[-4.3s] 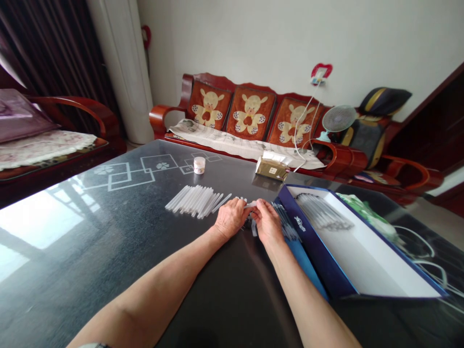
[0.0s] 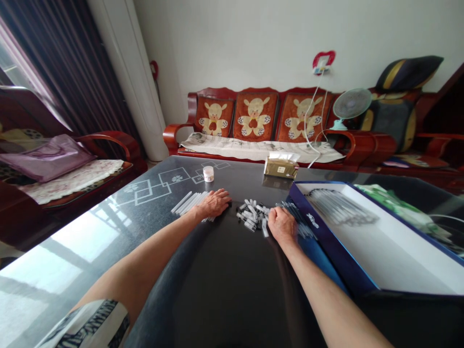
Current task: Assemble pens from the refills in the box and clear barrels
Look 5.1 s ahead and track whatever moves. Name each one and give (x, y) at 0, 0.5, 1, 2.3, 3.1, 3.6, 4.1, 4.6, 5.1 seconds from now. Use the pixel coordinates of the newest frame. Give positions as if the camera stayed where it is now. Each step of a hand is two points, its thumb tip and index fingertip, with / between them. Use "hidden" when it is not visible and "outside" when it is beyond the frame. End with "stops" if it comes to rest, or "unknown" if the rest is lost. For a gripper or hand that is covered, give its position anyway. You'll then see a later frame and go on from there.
clear pen barrel: hidden hidden hidden hidden (269, 197) (243, 204) (240, 205) stops

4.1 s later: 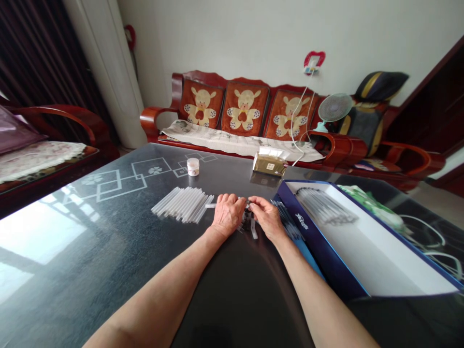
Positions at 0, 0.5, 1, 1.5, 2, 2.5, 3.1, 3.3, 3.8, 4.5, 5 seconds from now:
clear pen barrel: (228, 204) (227, 204) (227, 204) (228, 204) (227, 206) (227, 205) (227, 206) (224, 206) (222, 206) (232, 198) (233, 189)
thin pen refill: hidden hidden hidden hidden hidden hidden hidden (253, 201) (247, 204) (273, 204) hidden
left hand: (246, 203)/(244, 204) (246, 204)/(244, 205) (246, 204)/(245, 205) (246, 205)/(245, 205) (245, 204)/(244, 205) (245, 204)/(244, 204) (244, 204)/(248, 198) (246, 204)/(247, 200) (246, 205)/(243, 205) (248, 195)/(254, 188) (218, 180)/(215, 179)
right hand: (250, 203)/(249, 198) (250, 204)/(250, 200) (250, 205)/(250, 201) (252, 202)/(250, 204) (254, 202)/(252, 201) (251, 204)/(249, 201) (250, 201)/(249, 201) (263, 196)/(262, 199) (252, 206)/(246, 202) (280, 207)/(277, 206) (269, 203)/(266, 206)

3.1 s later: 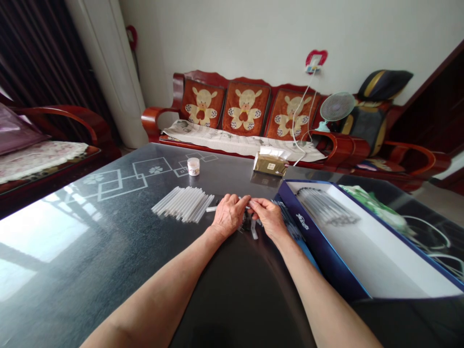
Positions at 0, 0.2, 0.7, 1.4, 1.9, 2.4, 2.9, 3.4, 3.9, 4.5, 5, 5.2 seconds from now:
clear pen barrel: (227, 206) (224, 206) (222, 206) (232, 197) (233, 189) (256, 203) (253, 200) (252, 203) stops
thin pen refill: hidden (253, 201) (248, 204) (273, 204) hidden hidden hidden hidden hidden hidden hidden hidden
left hand: (245, 204)/(249, 198) (246, 204)/(247, 199) (247, 205)/(243, 204) (248, 195)/(254, 187) (218, 179)/(215, 179) (248, 203)/(250, 201) (250, 205)/(248, 205) (248, 209)/(249, 211) (254, 202)/(255, 212) (256, 206)/(255, 208) (257, 204)/(256, 213) (255, 207)/(254, 209)
right hand: (250, 201)/(250, 201) (263, 196)/(263, 198) (252, 206)/(246, 202) (281, 207)/(278, 206) (270, 203)/(267, 206) (273, 192)/(273, 198) (264, 193)/(261, 196) (259, 196)/(260, 198) (263, 191)/(260, 192) (263, 192)/(262, 195) (262, 191)/(260, 193) (261, 193)/(262, 198)

